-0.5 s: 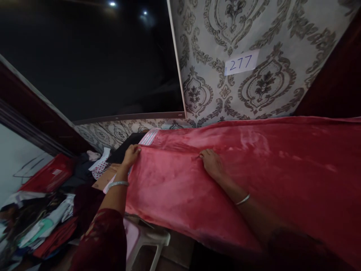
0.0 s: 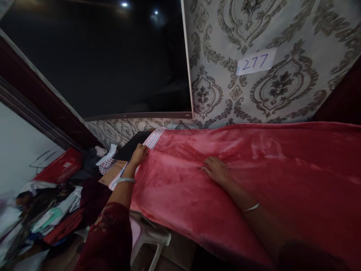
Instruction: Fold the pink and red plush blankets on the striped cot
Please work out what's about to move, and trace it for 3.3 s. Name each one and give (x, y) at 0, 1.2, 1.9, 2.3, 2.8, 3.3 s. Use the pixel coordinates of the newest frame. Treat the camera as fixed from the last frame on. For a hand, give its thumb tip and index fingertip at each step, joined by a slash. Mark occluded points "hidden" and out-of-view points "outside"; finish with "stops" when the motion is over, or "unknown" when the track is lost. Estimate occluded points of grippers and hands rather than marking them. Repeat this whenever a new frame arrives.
red plush blanket: (274, 187) (273, 187) (276, 188) (299, 198) (306, 219) (302, 218)
left hand: (147, 151)/(148, 151) (147, 154)/(148, 151) (138, 150)/(140, 150) (132, 143)/(131, 141) (119, 138)/(118, 134) (118, 137)/(118, 133)
right hand: (202, 167)/(204, 166) (203, 165)/(203, 167) (205, 162)/(203, 164) (210, 158)/(206, 159) (241, 164)/(237, 152) (248, 170)/(250, 154)

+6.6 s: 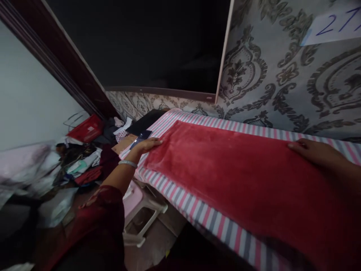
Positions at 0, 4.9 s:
red plush blanket: (305, 199) outside
left hand: (166, 142)/(164, 143) (157, 153)/(154, 151)

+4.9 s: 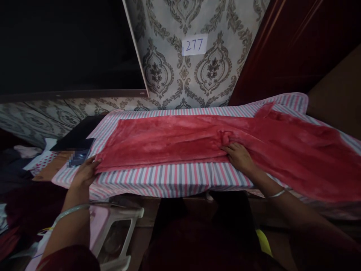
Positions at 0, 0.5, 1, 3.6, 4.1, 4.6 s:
red plush blanket: (226, 137) (227, 137) (229, 136) (223, 128) (229, 145) (229, 146)
right hand: (229, 152)/(220, 148) (225, 155)/(218, 150) (235, 148)/(227, 144) (230, 146)/(229, 147) unknown

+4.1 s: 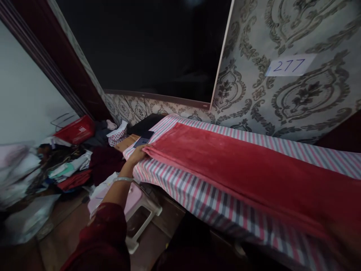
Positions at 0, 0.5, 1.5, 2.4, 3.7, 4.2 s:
red plush blanket: (316, 199) (316, 201) (287, 187) (221, 153) (270, 180) (293, 200)
left hand: (150, 151)/(152, 147) (154, 148)/(151, 148) (152, 151)/(149, 149) (147, 154)/(145, 146) (146, 145)/(139, 142) (180, 137)/(180, 130)

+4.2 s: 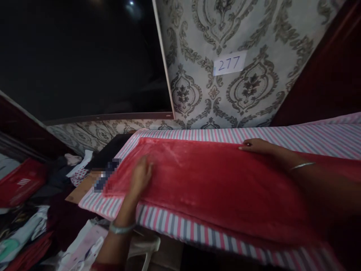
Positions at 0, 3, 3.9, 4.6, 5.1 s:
red plush blanket: (276, 192) hidden (292, 189) (245, 162) (240, 158)
left hand: (150, 163)/(149, 154) (209, 162)/(206, 153) (240, 140)/(236, 129) (231, 136)/(225, 134) (226, 135)/(218, 135)

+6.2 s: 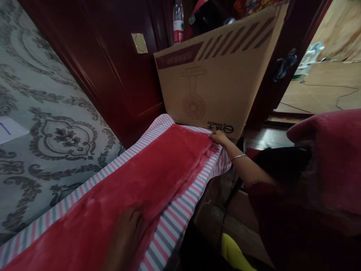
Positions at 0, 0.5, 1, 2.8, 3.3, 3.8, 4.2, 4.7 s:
red plush blanket: (102, 226) (92, 236) (97, 237) (123, 225) (113, 239) (114, 224) (114, 217) (148, 188)
left hand: (139, 219)/(143, 216) (129, 221)/(131, 219) (142, 238)/(145, 227) outside outside (127, 237)/(123, 219) (129, 185)/(129, 175) (157, 136)/(157, 140)
right hand: (206, 138)/(208, 140) (209, 148)/(209, 146) (212, 139)/(214, 138) unknown

